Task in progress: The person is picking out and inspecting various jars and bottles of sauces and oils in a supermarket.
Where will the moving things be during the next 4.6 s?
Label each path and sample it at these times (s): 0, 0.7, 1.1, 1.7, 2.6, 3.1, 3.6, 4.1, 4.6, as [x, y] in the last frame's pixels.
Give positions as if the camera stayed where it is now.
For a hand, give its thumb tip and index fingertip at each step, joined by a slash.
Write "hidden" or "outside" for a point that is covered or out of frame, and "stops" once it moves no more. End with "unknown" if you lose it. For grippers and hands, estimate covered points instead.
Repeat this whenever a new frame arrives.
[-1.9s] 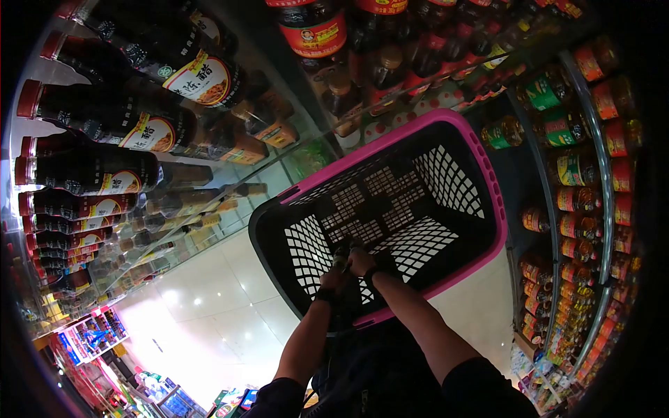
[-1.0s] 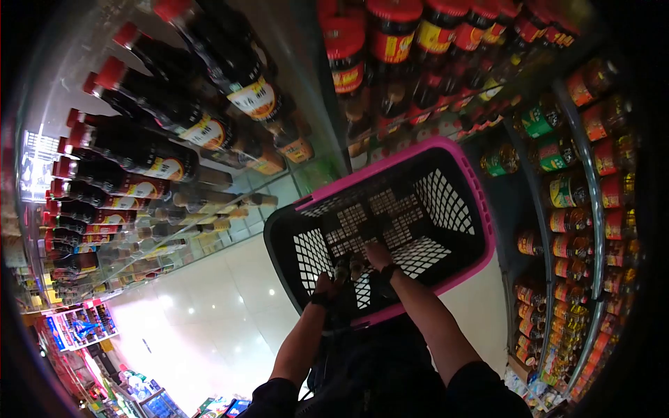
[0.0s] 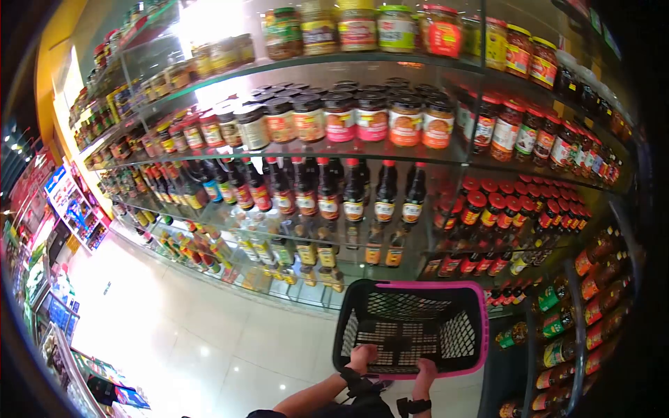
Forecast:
clear bottle with yellow-white label: [263, 249] [263, 249] [263, 249] [263, 249] [263, 249] [256, 247] [255, 249] [246, 251] [236, 268]
clear bottle with yellow-white label: hidden hidden hidden hidden [237, 223] [233, 218] [235, 218] [232, 221] [235, 243]
left hand: [370, 346]/[376, 345] [267, 356]/[274, 355] [255, 352]/[261, 351] [205, 302]/[213, 303] [202, 233]/[206, 232] [227, 218]/[224, 216] [230, 215]/[224, 214] [226, 214]/[223, 214] [211, 230]/[210, 235]
right hand: [419, 359]/[418, 357] [344, 352]/[350, 350] [332, 339]/[341, 335] [287, 318]/[299, 309] [234, 231]/[244, 223] [228, 219]/[236, 212] [229, 217]/[236, 214] [229, 218]/[234, 216] [234, 237]/[239, 237]

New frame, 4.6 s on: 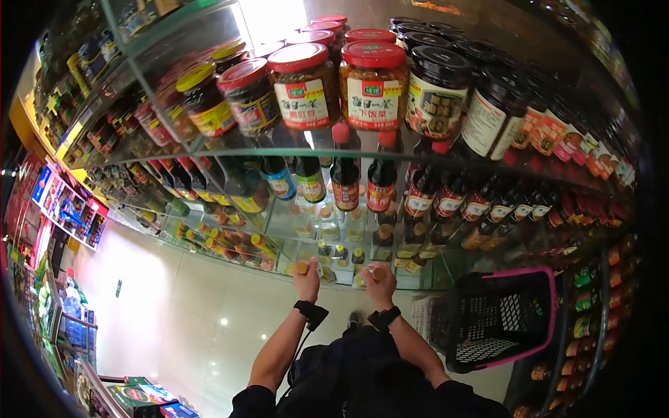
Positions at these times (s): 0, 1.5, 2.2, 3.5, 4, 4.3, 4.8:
clear bottle with yellow-white label: [311, 272] [472, 310] [465, 320] [454, 328] [456, 330] [447, 334] [445, 335]
clear bottle with yellow-white label: [368, 277] [546, 332] [524, 302] [499, 302] [502, 305] [497, 307] [491, 310]
left hand: [314, 257]/[310, 264] [525, 312]/[520, 315] [507, 300]/[496, 300] [492, 306]/[487, 303] [492, 310]/[486, 312] [485, 319]/[475, 320] [482, 317]/[473, 322]
right hand: [365, 269]/[371, 265] [557, 323]/[555, 322] [525, 301]/[525, 295] [504, 297]/[506, 295] [504, 308]/[506, 309] [499, 312]/[502, 313] [493, 314]/[494, 315]

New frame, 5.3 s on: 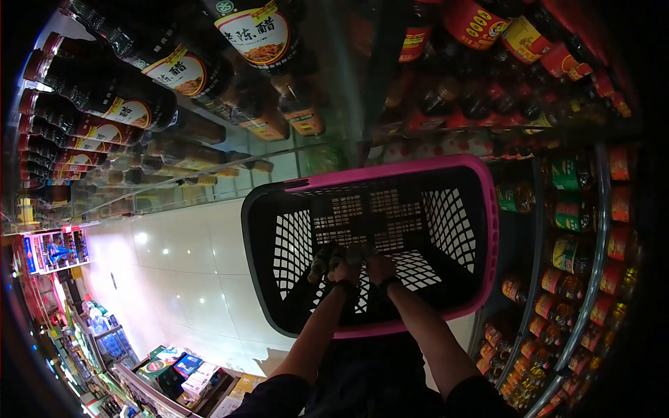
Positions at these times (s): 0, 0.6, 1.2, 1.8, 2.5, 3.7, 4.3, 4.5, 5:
clear bottle with yellow-white label: [370, 253] [368, 253] [355, 264] hidden hidden hidden hidden hidden hidden
left hand: [358, 264]/[347, 259] [358, 281]/[357, 260] [344, 265]/[339, 259] [297, 303]/[303, 303] [253, 355]/[256, 352] [111, 304]/[112, 299] [85, 213]/[88, 201] [87, 204]/[88, 189] [91, 199]/[92, 187]
right hand: [368, 265]/[372, 263] [365, 265]/[372, 261] [370, 266]/[372, 262] [393, 316]/[389, 309] [346, 380]/[347, 369] [139, 285]/[138, 273] [94, 203]/[96, 188] [92, 190]/[97, 176] [91, 194]/[95, 185]

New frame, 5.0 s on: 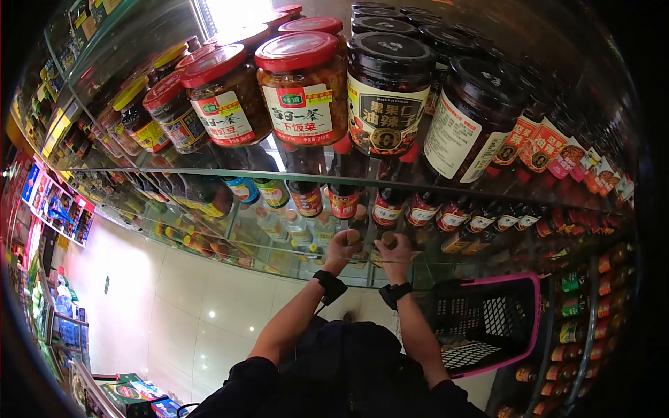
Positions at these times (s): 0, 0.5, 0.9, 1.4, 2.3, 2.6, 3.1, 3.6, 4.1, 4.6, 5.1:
green-label bottle with tan cap: [353, 242] [354, 242] [352, 244] [345, 264] [393, 336] [447, 330] [492, 320] [478, 324] [476, 325] [464, 323] [461, 322]
yellow-label bottle with tan cap: [389, 246] [388, 248] [385, 251] [381, 271] [434, 340] [479, 343] [517, 328] [506, 322] [500, 317] [485, 312] [480, 314]
left hand: [362, 242]/[356, 232] [367, 239]/[356, 231] [366, 237]/[357, 237] [353, 251]/[348, 252] [416, 375]/[406, 372] [483, 358]/[477, 355] [532, 324]/[525, 326] [517, 317]/[510, 316] [503, 306]/[497, 312] [492, 304]/[486, 308] [488, 303]/[482, 305]
right hand: [378, 239]/[391, 234] [381, 240]/[396, 237] [379, 241]/[390, 235] [385, 260]/[393, 255] [462, 372]/[466, 368] [516, 367]/[516, 367] [552, 333]/[554, 332] [537, 317]/[541, 313] [525, 303]/[530, 301] [510, 297]/[511, 295] [504, 300]/[506, 297]

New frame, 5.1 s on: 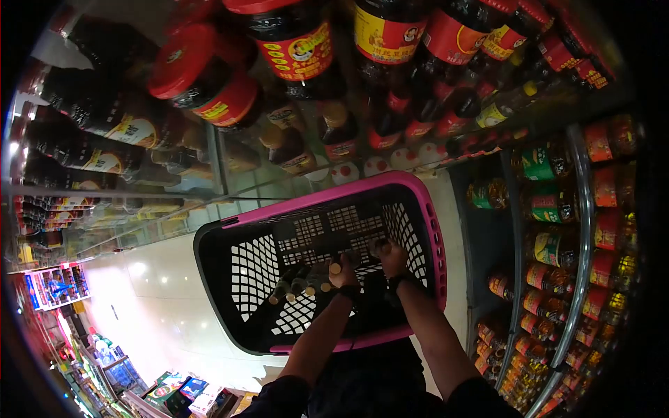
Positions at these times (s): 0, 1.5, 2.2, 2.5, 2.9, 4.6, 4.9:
green-label bottle with tan cap: [347, 261] [348, 265] [345, 271] [341, 271] [340, 273] [341, 307] [341, 307]
yellow-label bottle with tan cap: [378, 248] [378, 246] [374, 260] [365, 262] [359, 265] [352, 312] [352, 312]
left hand: [342, 253]/[338, 254] [357, 261]/[346, 261] [353, 276]/[343, 282] [350, 278]/[341, 281] [353, 279]/[339, 284] [275, 326]/[277, 319] [241, 339]/[247, 330]
right hand: [378, 247]/[386, 239] [374, 255]/[381, 255] [371, 266]/[373, 267] [364, 272]/[367, 273] [360, 279]/[363, 279] [371, 325]/[374, 321] [360, 352]/[369, 344]

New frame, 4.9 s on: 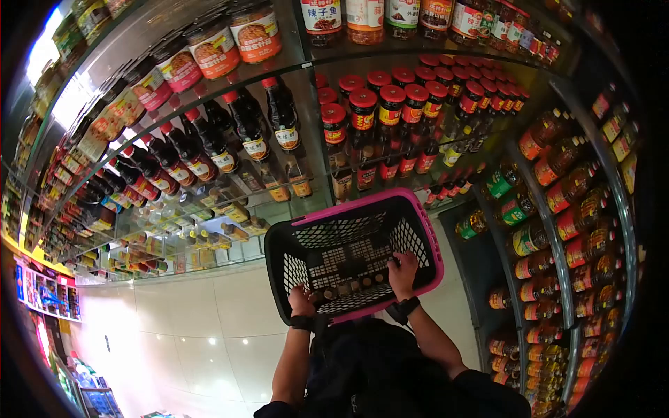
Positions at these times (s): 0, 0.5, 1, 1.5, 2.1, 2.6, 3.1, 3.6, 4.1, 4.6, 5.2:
clear bottle with pale label and tan cap: hidden hidden hidden [185, 210] [185, 210] [185, 210] [185, 210] [185, 210] [183, 218] [183, 229] [198, 230]
left hand: [299, 284]/[303, 281] [293, 326]/[296, 320] [258, 340]/[262, 334] [186, 359]/[193, 353] [156, 329]/[159, 325] [137, 275]/[138, 272] [131, 232]/[132, 228] [133, 209]/[129, 206] [138, 204]/[135, 202] [141, 203]/[137, 204] [135, 210]/[136, 214]
right hand: [391, 260]/[396, 252] [372, 297]/[380, 279] [326, 317]/[334, 298] [244, 333]/[253, 317] [207, 282]/[211, 271] [175, 256]/[178, 243] [145, 224]/[151, 216] [134, 203]/[139, 193] [133, 208]/[137, 200] [135, 215]/[139, 209] [148, 216]/[153, 214]

